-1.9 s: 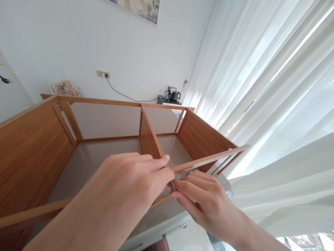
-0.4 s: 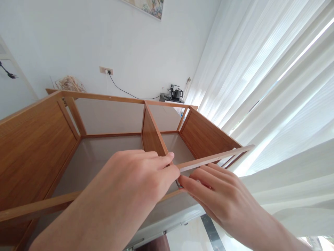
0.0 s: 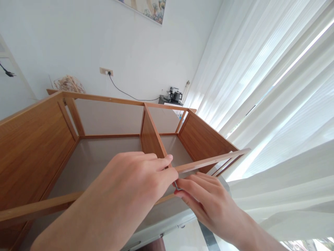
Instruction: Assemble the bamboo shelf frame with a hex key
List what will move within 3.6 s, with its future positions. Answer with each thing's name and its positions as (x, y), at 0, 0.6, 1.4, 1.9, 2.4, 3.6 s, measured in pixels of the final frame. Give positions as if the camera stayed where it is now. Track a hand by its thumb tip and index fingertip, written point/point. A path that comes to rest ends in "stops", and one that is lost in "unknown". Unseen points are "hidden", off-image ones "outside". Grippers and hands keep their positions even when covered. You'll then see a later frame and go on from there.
silver L-shaped hex key: (176, 186) (177, 186) (177, 186) (176, 186) (177, 196) (175, 187)
left hand: (159, 188)/(172, 189) (154, 192)/(177, 185) (154, 188)/(176, 184) (160, 179)/(173, 186) (161, 181)/(173, 189) (163, 179)/(171, 186)
right hand: (180, 194)/(178, 194) (188, 188)/(180, 186) (197, 189)/(183, 183) (181, 192)/(178, 196) (181, 199)/(176, 201) (173, 195)/(170, 202)

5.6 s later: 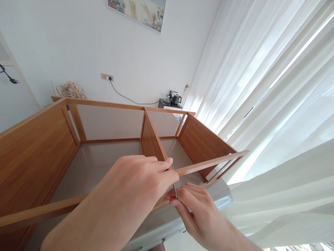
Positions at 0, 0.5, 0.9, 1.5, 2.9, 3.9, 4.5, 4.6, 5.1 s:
right hand: (176, 200)/(174, 208) (182, 189)/(181, 194) (188, 185)/(184, 193) (182, 189)/(182, 198) (183, 188)/(182, 194) (197, 183)/(185, 188) (175, 195)/(176, 203) (176, 195)/(174, 197) (191, 195)/(179, 189)

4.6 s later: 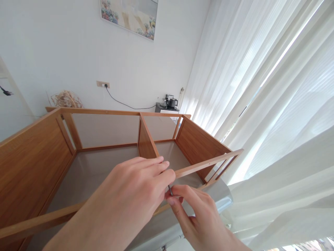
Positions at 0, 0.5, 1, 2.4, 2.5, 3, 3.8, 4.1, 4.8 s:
left hand: (161, 181)/(167, 190) (162, 180)/(172, 179) (161, 180)/(172, 177) (160, 180)/(170, 178) (160, 180)/(171, 180) (160, 180)/(169, 180) (161, 180)/(171, 175) (162, 181)/(171, 178) (162, 180)/(171, 178)
right hand: (171, 199)/(169, 201) (186, 198)/(174, 192) (185, 196)/(174, 186) (185, 196)/(175, 190) (187, 197)/(176, 188) (172, 198)/(169, 202) (180, 196)/(172, 194) (186, 195)/(176, 187) (187, 193)/(175, 185)

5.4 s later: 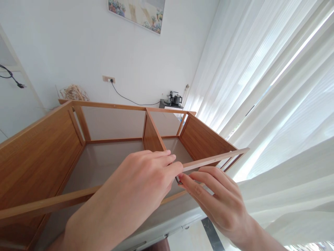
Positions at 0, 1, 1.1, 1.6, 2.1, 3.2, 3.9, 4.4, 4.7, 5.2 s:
left hand: (170, 172)/(178, 173) (170, 174)/(179, 172) (170, 174)/(180, 171) (169, 173)/(176, 178) (169, 172)/(171, 185) (164, 172)/(177, 164) (167, 172)/(179, 164) (168, 172)/(179, 167) stops
right hand: (191, 183)/(182, 178) (192, 181)/(181, 177) (191, 181)/(181, 176) (189, 182)/(180, 179) (181, 191)/(178, 187) (191, 187)/(182, 185) (198, 185)/(186, 180) (193, 185)/(184, 181) (177, 194)/(173, 197) (172, 196)/(170, 200)

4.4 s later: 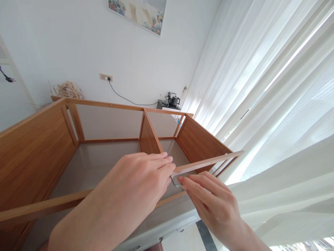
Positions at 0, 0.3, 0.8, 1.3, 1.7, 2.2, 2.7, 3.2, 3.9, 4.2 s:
right hand: (189, 188)/(180, 184) (172, 197)/(169, 200) (168, 199)/(165, 204) (183, 190)/(177, 190) (185, 189)/(178, 193) (183, 191)/(178, 192) (165, 198)/(159, 210) (164, 200)/(159, 205) (181, 190)/(174, 189) (183, 190)/(176, 188)

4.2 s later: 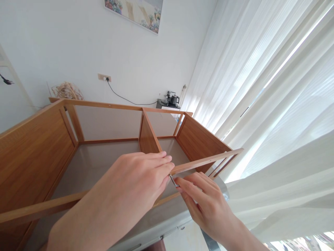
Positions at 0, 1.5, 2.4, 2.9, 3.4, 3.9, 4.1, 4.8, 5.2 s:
silver L-shaped hex key: (174, 183) (174, 182) (172, 184) (172, 184) (171, 191) (173, 185) stops
left hand: (164, 173)/(174, 166) (162, 174)/(175, 168) (162, 174)/(174, 167) (163, 176)/(172, 174) stops
right hand: (182, 188)/(175, 186) (182, 188)/(175, 184) (159, 199)/(153, 203) (158, 196)/(152, 205) (159, 204)/(155, 211) (174, 191)/(169, 193) (176, 190)/(171, 191) (180, 188)/(175, 191) (182, 189)/(176, 188)

